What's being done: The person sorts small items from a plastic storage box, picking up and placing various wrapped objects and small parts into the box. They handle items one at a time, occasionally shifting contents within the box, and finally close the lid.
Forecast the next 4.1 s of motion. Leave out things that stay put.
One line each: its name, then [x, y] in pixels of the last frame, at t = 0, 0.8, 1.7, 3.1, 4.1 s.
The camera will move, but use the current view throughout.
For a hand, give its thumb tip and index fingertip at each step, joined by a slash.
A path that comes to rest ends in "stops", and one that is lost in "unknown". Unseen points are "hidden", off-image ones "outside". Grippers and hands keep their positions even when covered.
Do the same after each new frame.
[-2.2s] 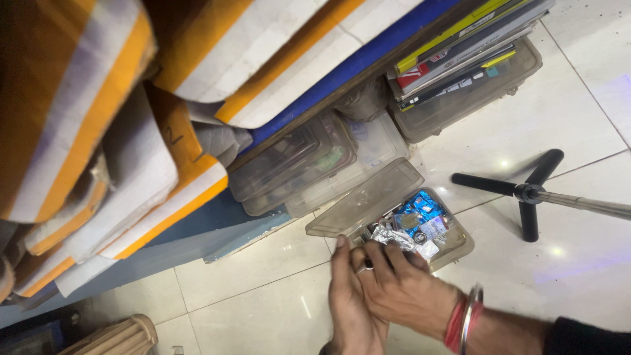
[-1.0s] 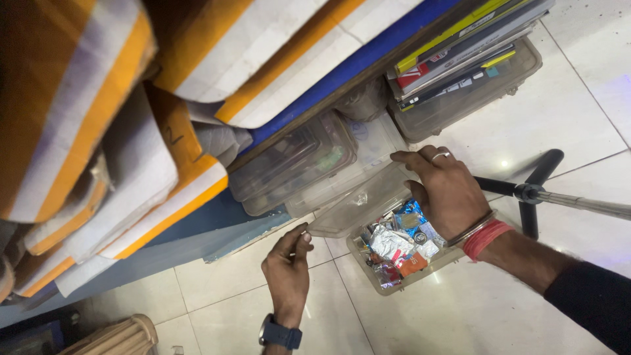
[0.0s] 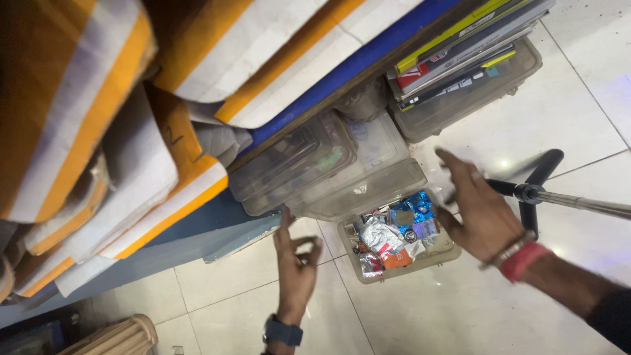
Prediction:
left hand: [319, 242]/[284, 208] [358, 289]/[354, 274] [363, 324]/[366, 282] [367, 281]/[359, 269] [275, 227]/[276, 213]
right hand: [437, 209]/[440, 150] [484, 262]/[442, 235] [485, 278]/[447, 251] [436, 254]/[454, 227] [437, 234]/[461, 219]

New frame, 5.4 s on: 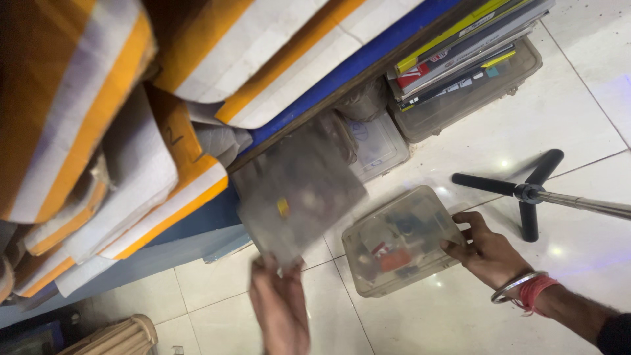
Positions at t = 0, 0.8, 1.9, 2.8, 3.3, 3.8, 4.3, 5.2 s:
clear plastic box of foil-wrapped items: [402, 241] [382, 227] stops
small clear box with yellow sticker: [300, 197] [393, 273] [392, 273] [342, 340] [379, 284] stops
clear plastic box with green and white contents: [337, 140] [337, 140] [284, 176] [399, 256] [411, 245] [409, 234] stops
clear plastic box with white cable: hidden hidden hidden [301, 155] [301, 155] [301, 155] [302, 153] [310, 165]
left hand: [269, 261]/[277, 253] [291, 238]/[265, 215] [366, 284]/[358, 288] outside/[345, 330] [343, 302]/[332, 292] [294, 211]/[284, 180] [292, 202]/[283, 186] [319, 222]/[304, 210]
right hand: [441, 242]/[458, 223] [396, 212]/[387, 159] [345, 165]/[341, 182] [459, 273]/[453, 257] [470, 269]/[455, 224] [411, 325]/[356, 266] [415, 324]/[362, 265] [416, 324]/[362, 265]

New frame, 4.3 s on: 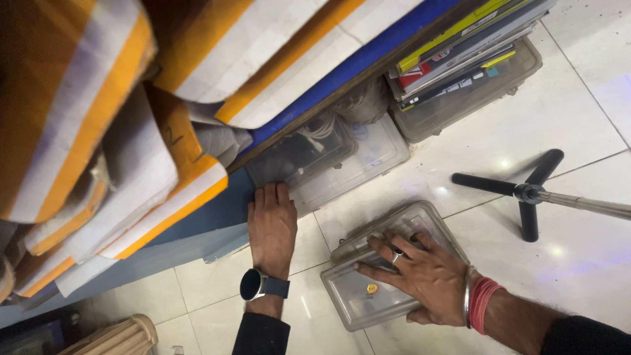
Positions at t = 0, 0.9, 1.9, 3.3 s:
small clear box with yellow sticker: [376, 286] [376, 286] [376, 286] [398, 294]
clear plastic box with white cable: [301, 154] [309, 166] [319, 174] [379, 282]
left hand: [291, 202]/[282, 187] [318, 222]/[303, 210] [322, 241]/[284, 163] [345, 331]/[308, 270]
right hand: [413, 324]/[360, 265] [414, 324]/[360, 265] [422, 317]/[361, 264] [458, 333]/[385, 267]

